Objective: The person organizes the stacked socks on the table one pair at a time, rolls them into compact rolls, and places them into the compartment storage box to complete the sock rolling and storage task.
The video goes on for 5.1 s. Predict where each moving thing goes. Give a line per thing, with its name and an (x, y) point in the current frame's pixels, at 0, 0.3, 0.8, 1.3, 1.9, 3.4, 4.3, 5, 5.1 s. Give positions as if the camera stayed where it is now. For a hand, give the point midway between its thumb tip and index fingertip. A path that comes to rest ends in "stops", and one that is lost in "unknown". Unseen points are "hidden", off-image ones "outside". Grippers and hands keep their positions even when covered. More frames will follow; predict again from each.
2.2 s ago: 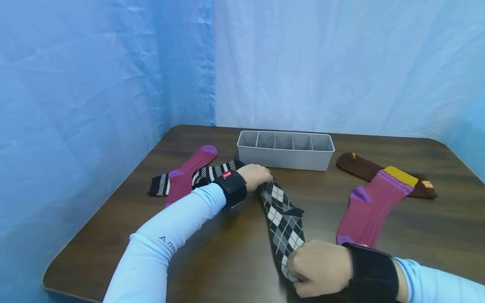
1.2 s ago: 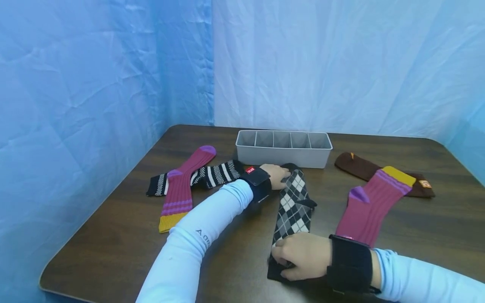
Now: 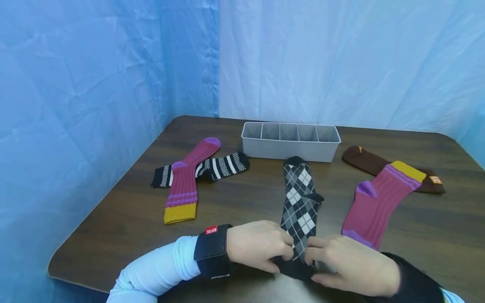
gray and black argyle socks: (300, 211) (300, 210) (302, 213) (303, 212) (302, 211) (298, 215) (296, 216) (294, 221) (293, 221)
left hand: (281, 266) (281, 266) (284, 267) (287, 257) (284, 256) (282, 255) stops
right hand: (306, 274) (306, 279) (309, 285) (307, 264) (309, 266) (306, 267) (311, 260) (302, 254) (305, 253)

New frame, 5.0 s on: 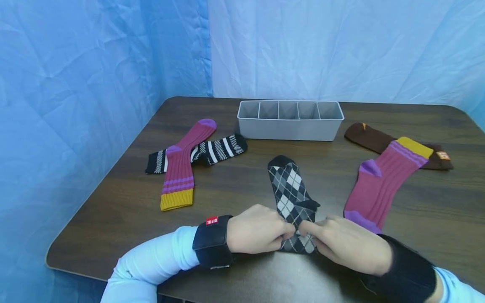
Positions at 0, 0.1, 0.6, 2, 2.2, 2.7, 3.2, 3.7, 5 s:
left hand: (279, 238) (281, 238) (282, 241) (287, 233) (286, 234) (284, 228) (284, 231) (292, 234) (292, 229)

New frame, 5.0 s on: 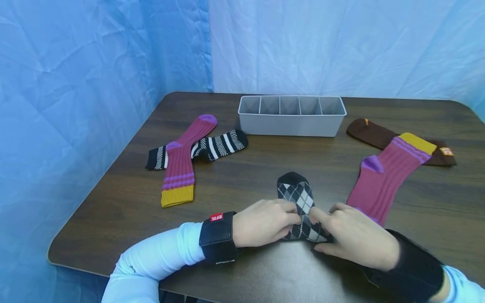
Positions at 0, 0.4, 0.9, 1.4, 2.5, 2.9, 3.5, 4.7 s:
gray and black argyle socks: (300, 210) (301, 210) (299, 216) (297, 225) (301, 226) (304, 229) (304, 230) (302, 245)
left hand: (293, 226) (290, 232) (291, 230) (287, 233) (293, 243) (292, 240) (294, 239) (291, 245)
right hand: (311, 238) (313, 244) (311, 247) (306, 250) (312, 245) (310, 231) (305, 238) (305, 245)

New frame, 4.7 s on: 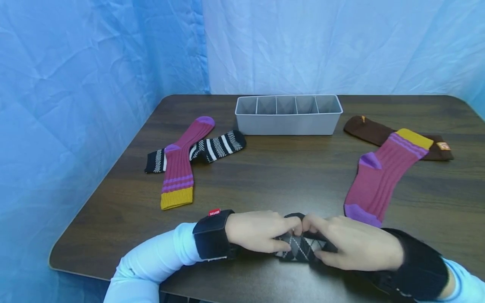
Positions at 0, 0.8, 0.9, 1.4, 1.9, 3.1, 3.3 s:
gray and black argyle socks: (301, 243) (299, 238) (299, 238) (301, 236) (301, 234) (300, 208) (301, 206)
left hand: (290, 244) (293, 219) (292, 219) (292, 231) (290, 234) (304, 207) (304, 207)
right hand: (304, 243) (305, 232) (304, 227) (306, 232) (304, 243) (308, 173) (327, 121)

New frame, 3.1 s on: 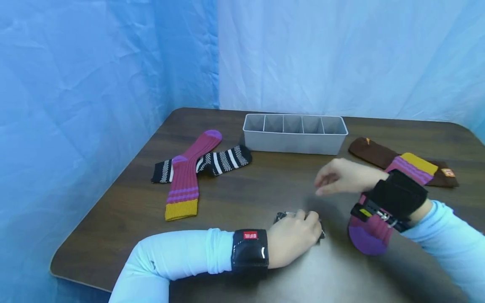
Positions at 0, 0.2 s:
right hand: (313, 190) (333, 140)

